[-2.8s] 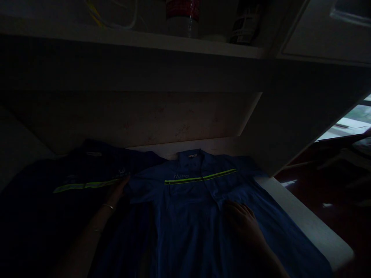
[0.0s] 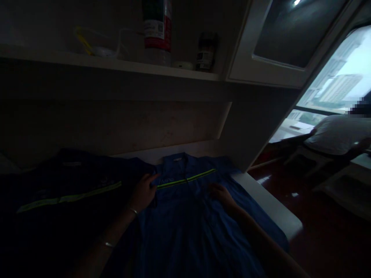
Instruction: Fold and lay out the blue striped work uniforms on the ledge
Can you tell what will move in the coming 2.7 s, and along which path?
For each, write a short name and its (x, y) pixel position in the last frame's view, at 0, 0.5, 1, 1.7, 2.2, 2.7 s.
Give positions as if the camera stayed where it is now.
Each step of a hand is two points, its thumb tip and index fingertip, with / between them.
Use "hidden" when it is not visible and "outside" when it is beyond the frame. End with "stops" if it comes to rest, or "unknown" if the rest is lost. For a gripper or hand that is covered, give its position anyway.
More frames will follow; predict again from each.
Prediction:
lighter blue work shirt with neon stripe: (194, 212) hidden hidden (196, 201) (196, 205) (196, 205)
left hand: (155, 186)/(160, 176) (168, 192)/(166, 184) stops

